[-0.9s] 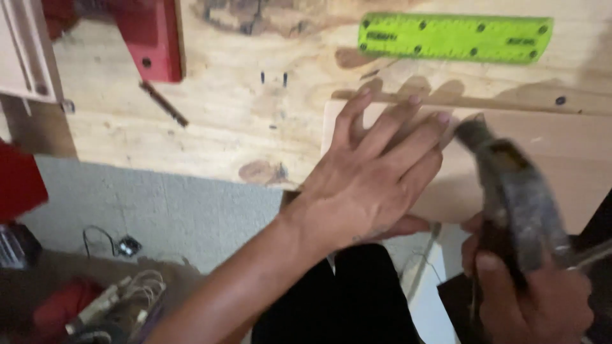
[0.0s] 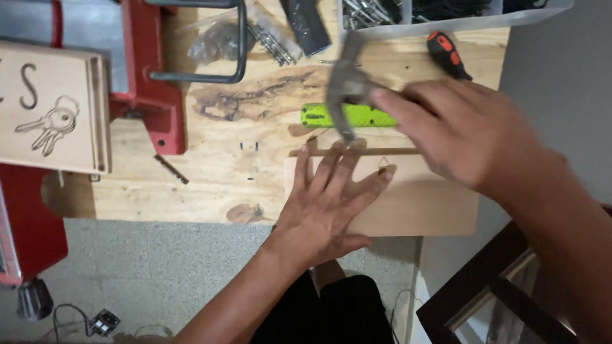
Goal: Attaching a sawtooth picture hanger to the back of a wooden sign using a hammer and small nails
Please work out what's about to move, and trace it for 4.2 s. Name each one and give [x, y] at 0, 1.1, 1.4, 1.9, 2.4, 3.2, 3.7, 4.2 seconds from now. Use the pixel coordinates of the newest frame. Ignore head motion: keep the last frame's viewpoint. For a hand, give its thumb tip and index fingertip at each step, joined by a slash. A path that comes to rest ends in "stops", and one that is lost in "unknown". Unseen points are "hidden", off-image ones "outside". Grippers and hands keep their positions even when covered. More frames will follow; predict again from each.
plain light wooden board: [382, 195] [386, 192] [394, 192] [397, 193] [401, 193] [409, 195] stops
left hand: [371, 247]/[389, 171] [379, 175]/[381, 178] [376, 170]/[383, 170] [381, 171]/[384, 168] [382, 173]/[385, 171] [390, 169]/[398, 178] [402, 198]/[391, 165] [397, 197]/[386, 160]
right hand: [416, 120]/[382, 96] [466, 219]/[474, 202] [464, 218]/[465, 200] [463, 219]/[458, 201] [467, 221]/[468, 206] [471, 224]/[474, 211] [472, 224]/[475, 211] [445, 243]/[442, 227]

